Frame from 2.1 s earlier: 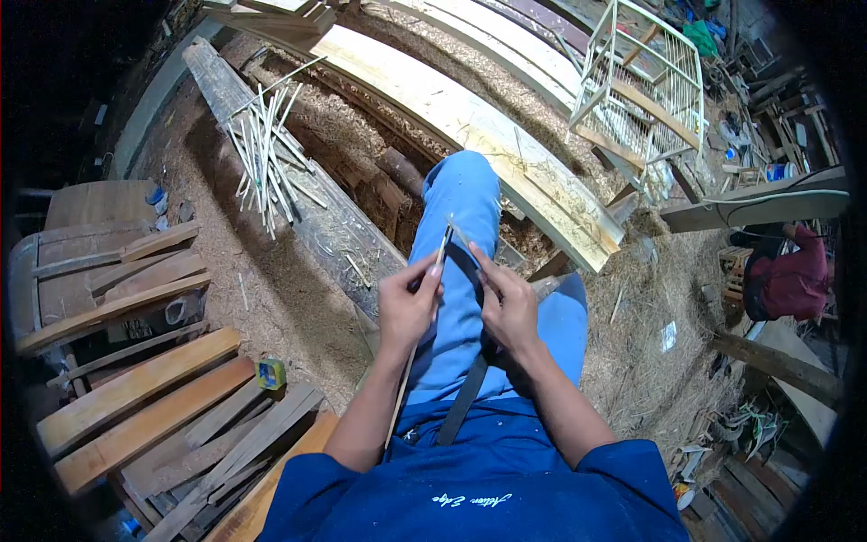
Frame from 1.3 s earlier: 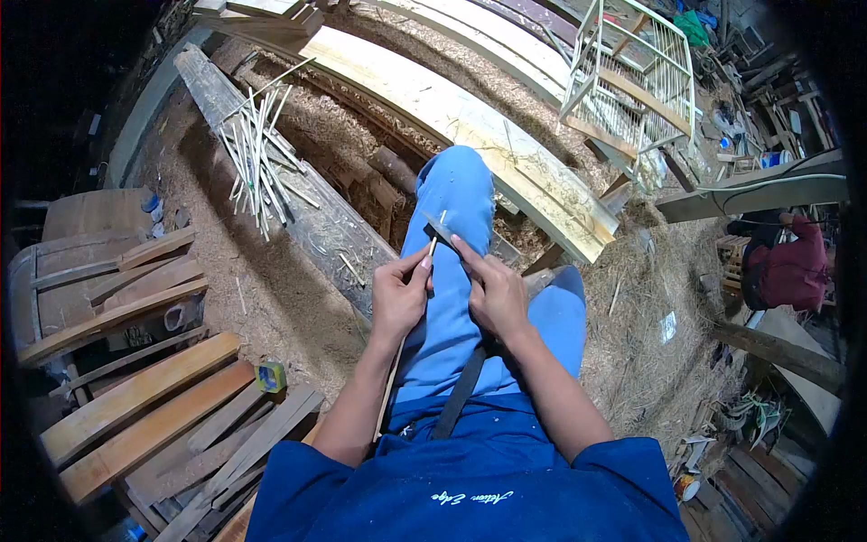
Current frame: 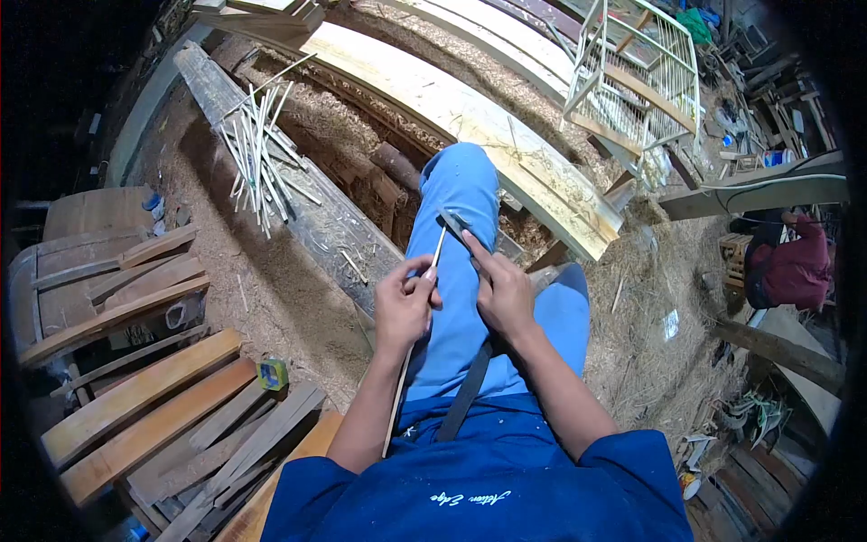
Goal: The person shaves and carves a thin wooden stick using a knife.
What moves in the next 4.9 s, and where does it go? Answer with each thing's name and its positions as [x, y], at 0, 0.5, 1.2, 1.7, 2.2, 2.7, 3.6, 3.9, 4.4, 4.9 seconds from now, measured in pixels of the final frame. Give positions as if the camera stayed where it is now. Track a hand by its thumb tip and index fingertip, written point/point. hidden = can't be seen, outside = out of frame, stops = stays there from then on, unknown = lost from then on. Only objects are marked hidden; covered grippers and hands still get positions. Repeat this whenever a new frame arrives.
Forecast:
thin wooden stick: [410, 339] [414, 325] [415, 321] [414, 339] [415, 348] [412, 333] [413, 336] [414, 349] [413, 336] [412, 342]
left hand: [434, 271]/[437, 263] [441, 249]/[445, 242] [443, 247]/[442, 237] [437, 267]/[439, 255] [436, 275]/[438, 264] [437, 262]/[444, 251] [438, 267]/[443, 256] [435, 289]/[441, 279] [434, 265]/[439, 254] [433, 277]/[439, 266]
right hand: [478, 270]/[467, 234] [485, 276]/[470, 240] [484, 278]/[468, 243] [486, 282]/[466, 239] [483, 276]/[469, 238] [490, 290]/[467, 250] [491, 288]/[468, 247] [492, 283]/[471, 242] [488, 293]/[463, 252] [488, 294]/[463, 252]

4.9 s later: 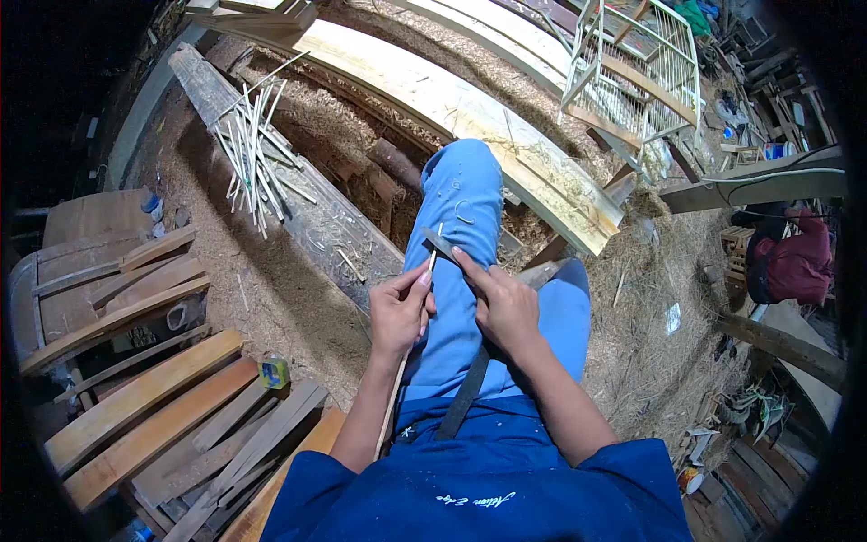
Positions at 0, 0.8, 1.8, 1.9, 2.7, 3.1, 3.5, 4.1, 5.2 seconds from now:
thin wooden stick: [408, 341] [417, 317] [454, 273] [451, 277] [410, 277] [416, 270] [413, 297] [422, 275] [419, 295]
carving knife: [455, 255] [477, 263] [507, 210] [503, 213] [448, 195] [453, 199] [464, 195] stops
left hand: [428, 275]/[434, 265] [437, 258]/[437, 239] [481, 219]/[479, 205] [478, 225]/[477, 210] [426, 235]/[433, 223] [437, 220]/[440, 208] [440, 250]/[442, 235] [446, 223]/[450, 212] [438, 250]/[441, 238]
right hand: [485, 292]/[459, 250] [482, 287]/[484, 245] [511, 235]/[514, 199] [507, 239]/[510, 203] [464, 226]/[456, 193] [464, 229]/[457, 195] [475, 226]/[468, 193] stops

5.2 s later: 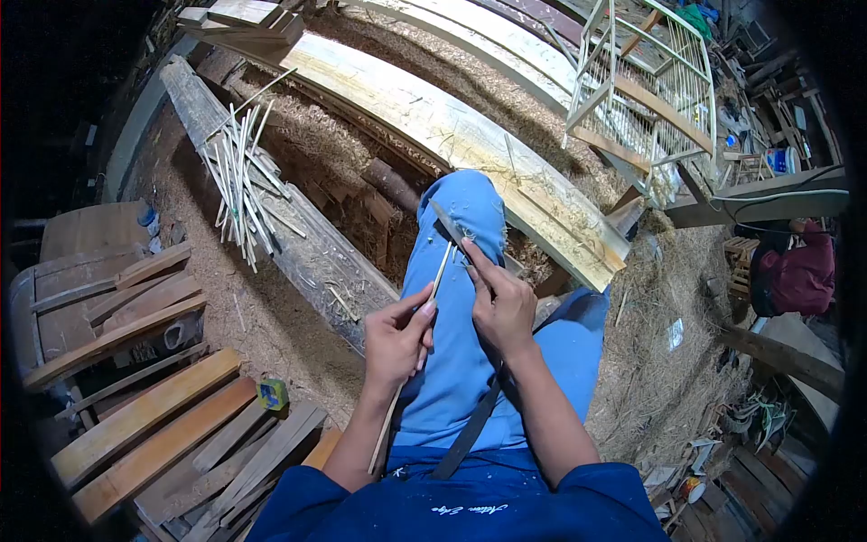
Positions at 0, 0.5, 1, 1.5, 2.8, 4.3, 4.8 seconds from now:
thin wooden stick: [412, 352] [414, 337] [413, 327] [410, 353] [416, 328] [418, 325] [413, 350]
left hand: [432, 306]/[435, 290] [436, 283]/[442, 269] [439, 273]/[441, 260] [430, 304]/[436, 291] [441, 262]/[447, 246] [445, 257]/[449, 244] [438, 291]/[444, 275]

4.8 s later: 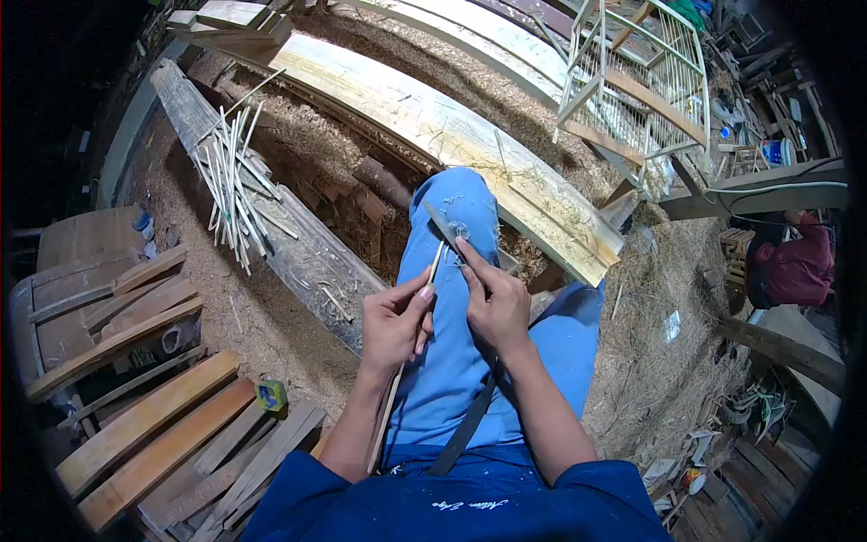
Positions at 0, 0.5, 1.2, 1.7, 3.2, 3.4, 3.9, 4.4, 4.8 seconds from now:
thin wooden stick: [405, 350] [413, 328] [408, 358] [407, 334] [407, 339] [405, 354] [406, 334] [420, 369] [455, 402]
carving knife: [457, 244] [456, 248] [457, 241] [453, 247] [456, 242] [451, 239] [452, 244] [501, 246] [557, 264]
left hand: [429, 290]/[434, 274] [434, 257]/[440, 244] [429, 301]/[436, 286] [433, 270]/[434, 253] [434, 274]/[436, 259] [432, 293]/[432, 276] [436, 272]/[435, 255] [440, 319]/[447, 296] [478, 351]/[486, 325]
right hand: [469, 271]/[464, 239] [466, 275]/[461, 243] [471, 268]/[467, 238] [466, 274]/[459, 243] [468, 271]/[464, 241] [466, 267]/[459, 238] [466, 272]/[460, 241] [494, 259]/[486, 242] [529, 277]/[511, 287]

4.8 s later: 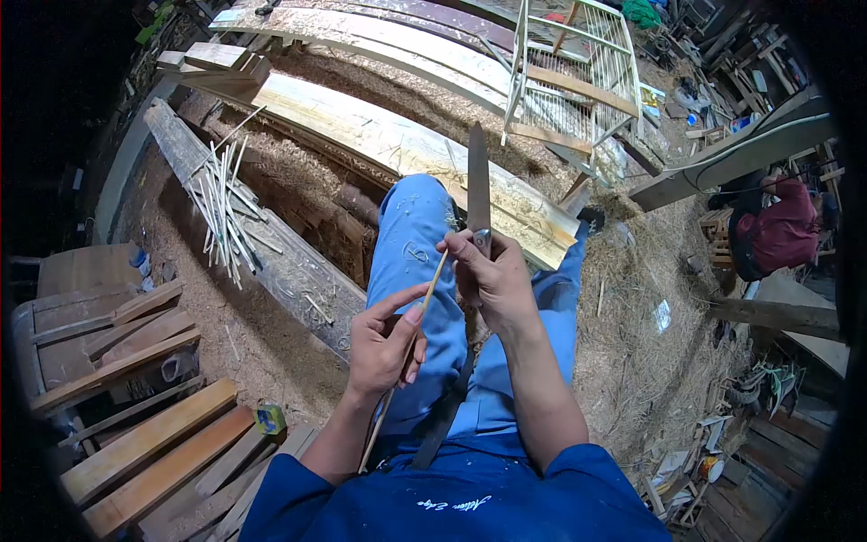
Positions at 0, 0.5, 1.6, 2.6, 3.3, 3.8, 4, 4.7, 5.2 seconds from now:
thin wooden stick: [405, 356] [428, 346] [397, 277] [369, 280] [374, 298] [378, 285] [374, 298] [377, 291] [377, 292]
carving knife: [480, 224] [517, 218] [437, 221] [404, 227] [418, 231] [416, 233] [417, 232] [414, 237] [416, 241]
left hand: [420, 307]/[430, 288] [434, 333]/[439, 308] [408, 244]/[406, 230] [375, 233]/[382, 240] [380, 258]/[382, 252] [382, 242]/[386, 240] [379, 258]/[384, 247] [386, 245]/[387, 238] [385, 253]/[387, 243]
right hand: [453, 235]/[444, 250] [495, 221]/[479, 242] [440, 238]/[451, 235] [423, 238]/[427, 235] [433, 248]/[436, 240] [434, 249]/[437, 242] [433, 247]/[437, 241] [434, 251]/[437, 246] [431, 253]/[435, 248]

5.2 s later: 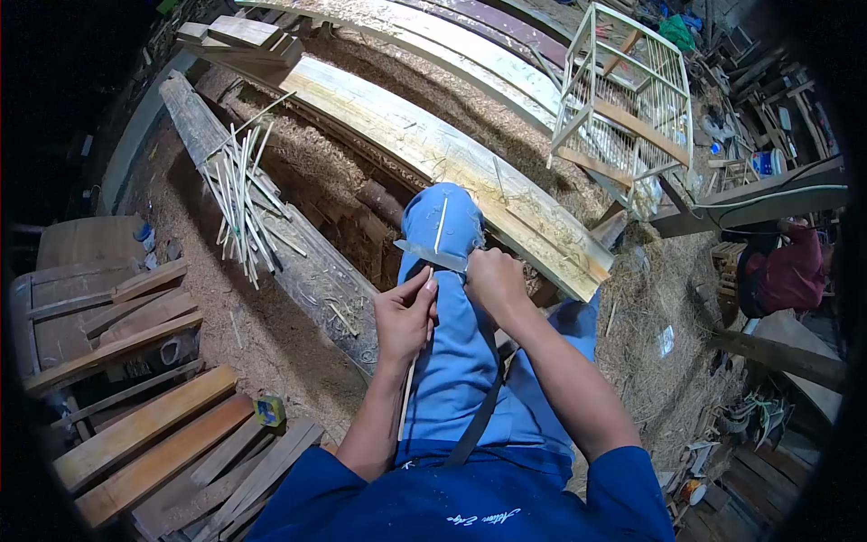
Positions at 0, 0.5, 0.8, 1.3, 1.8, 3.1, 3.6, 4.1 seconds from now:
thin wooden stick: [420, 320] [419, 342] [423, 318] [416, 344] [420, 319] [424, 329] [417, 361] [423, 321]
carving knife: [459, 266] [466, 250] [462, 265] [467, 250] [463, 263] [463, 260] [467, 249] [463, 261]
left hand: [433, 281]/[434, 269] [430, 307]/[431, 292] [435, 275]/[437, 266] [427, 305]/[434, 291] [432, 274]/[440, 268] [435, 292]/[440, 278] [432, 327]/[434, 311] [438, 281]/[441, 268]
right hand: [474, 280]/[478, 274] [481, 271]/[484, 265] [477, 286]/[483, 278] [481, 268]/[484, 265] [478, 280]/[482, 274] [478, 276]/[481, 273] [485, 265]/[485, 262] [479, 279]/[482, 274]

